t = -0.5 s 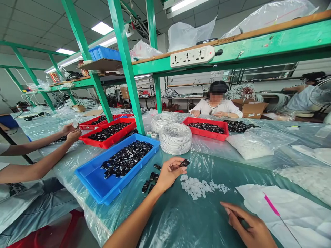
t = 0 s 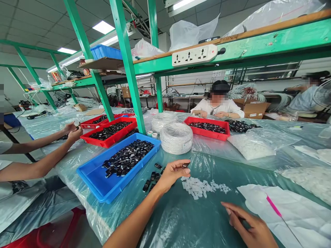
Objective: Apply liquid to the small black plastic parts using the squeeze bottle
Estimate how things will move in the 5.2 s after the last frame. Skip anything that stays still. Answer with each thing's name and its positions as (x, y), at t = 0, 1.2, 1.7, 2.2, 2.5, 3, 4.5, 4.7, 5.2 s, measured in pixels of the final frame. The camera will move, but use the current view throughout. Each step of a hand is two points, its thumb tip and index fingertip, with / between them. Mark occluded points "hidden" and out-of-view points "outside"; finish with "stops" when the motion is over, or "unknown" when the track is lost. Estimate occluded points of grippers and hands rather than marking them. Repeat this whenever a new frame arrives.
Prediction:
small black plastic part: (185, 165) (194, 176) (203, 195) (207, 201) (209, 203) stops
translucent squeeze bottle: hidden (261, 202) (247, 201) (248, 203) (239, 207) (239, 212) (242, 216) stops
left hand: (189, 170)/(191, 162) (200, 184)/(200, 178) (213, 206)/(212, 200) (218, 214)/(215, 206) (218, 215)/(215, 207) (218, 214)/(216, 207) (215, 210)/(222, 205) (215, 210)/(220, 205) (214, 210)/(218, 204)

